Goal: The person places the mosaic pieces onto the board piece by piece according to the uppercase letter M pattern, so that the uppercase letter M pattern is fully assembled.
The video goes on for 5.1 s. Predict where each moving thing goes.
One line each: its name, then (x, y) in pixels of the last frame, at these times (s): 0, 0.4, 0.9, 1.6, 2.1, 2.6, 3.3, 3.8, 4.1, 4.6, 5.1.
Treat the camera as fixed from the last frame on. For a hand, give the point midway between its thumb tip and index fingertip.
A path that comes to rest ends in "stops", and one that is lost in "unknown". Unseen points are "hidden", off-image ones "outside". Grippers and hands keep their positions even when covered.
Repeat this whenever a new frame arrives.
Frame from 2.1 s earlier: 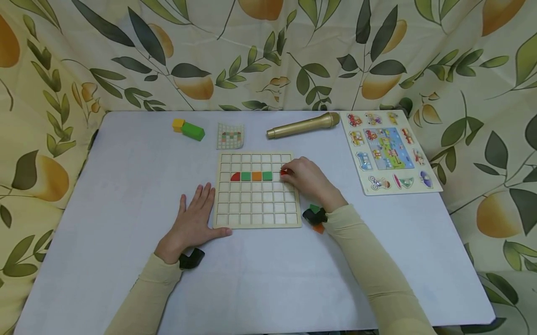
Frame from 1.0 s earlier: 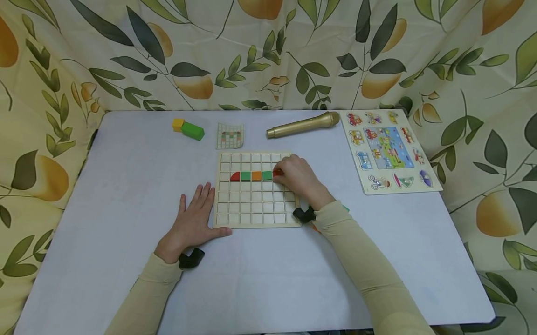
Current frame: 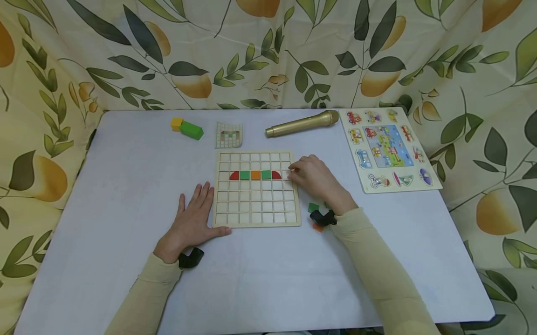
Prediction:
green square mosaic piece: (313, 207) (313, 207) (313, 207) (313, 207) (313, 206) (305, 197) (286, 183) (265, 178) (252, 181) (237, 184) (233, 185)
right hand: (298, 174) (311, 183) (319, 202) (323, 211) (323, 208) (316, 198) (296, 185) (274, 180) (262, 181) (247, 184) (243, 183)

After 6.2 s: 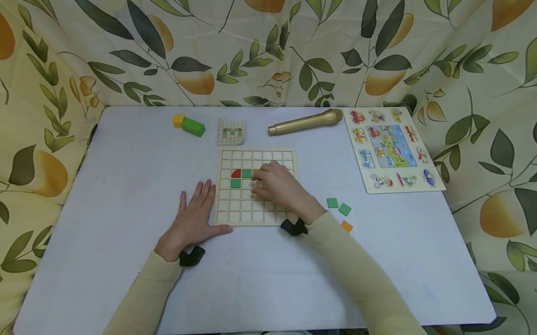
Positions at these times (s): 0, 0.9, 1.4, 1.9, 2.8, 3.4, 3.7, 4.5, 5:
green square mosaic piece: (332, 203) (332, 203) (332, 203) (332, 202) (314, 195) (286, 188) (277, 186) (260, 182) (258, 183)
right hand: (262, 186) (320, 196) (338, 204) (342, 204) (324, 196) (296, 190) (288, 187) (270, 182) (268, 183)

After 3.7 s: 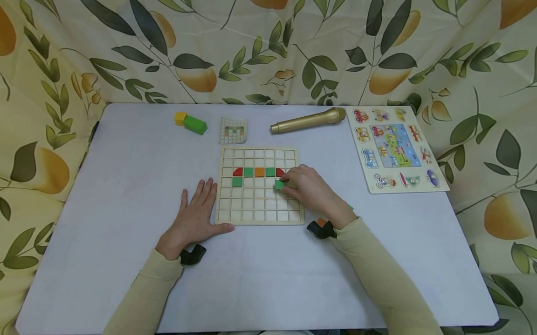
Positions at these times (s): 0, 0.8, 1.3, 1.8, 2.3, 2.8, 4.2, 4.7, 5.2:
green square mosaic piece: (279, 185) (262, 181) stops
green square mosaic piece: (347, 208) (347, 208) (347, 208) (347, 208) (347, 208) hidden (347, 209) (346, 207) (335, 200)
right hand: (290, 187) (272, 181) (270, 182) (269, 182) (280, 184) (308, 187) (358, 212) (357, 211) (345, 203)

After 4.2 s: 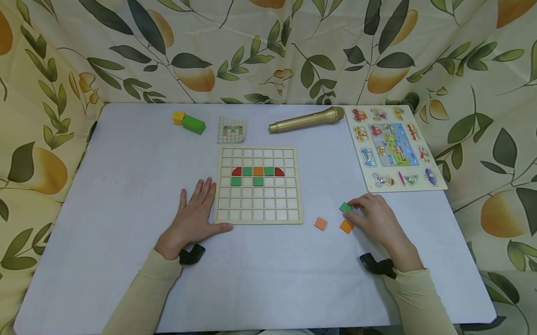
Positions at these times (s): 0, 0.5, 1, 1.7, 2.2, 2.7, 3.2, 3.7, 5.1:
green square mosaic piece: (346, 207) (344, 206) (333, 199) (303, 185) (288, 180) (282, 181) stops
right hand: (356, 211) (356, 210) (343, 202) (313, 186) (298, 182) (291, 182) (290, 182) (296, 183) (330, 225)

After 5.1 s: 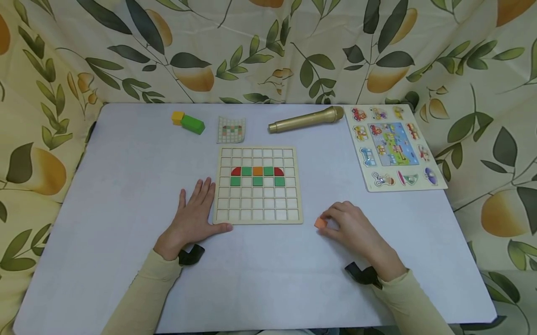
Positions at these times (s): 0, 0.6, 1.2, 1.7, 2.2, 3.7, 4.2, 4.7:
pale orange square mosaic piece: (320, 223) (318, 216) (309, 191) (283, 183) (262, 187) (235, 192) stops
right hand: (330, 225) (328, 218) (318, 192) (291, 184) (270, 188) (247, 193) (277, 195) (313, 199)

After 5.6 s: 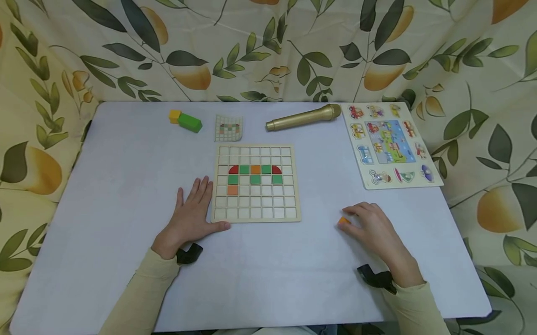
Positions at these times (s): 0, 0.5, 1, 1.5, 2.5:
bright orange square mosaic piece: (344, 222) (344, 222) (339, 217) (314, 200) (279, 188)
right hand: (351, 219) (353, 224) (347, 220) (321, 203) (286, 190)

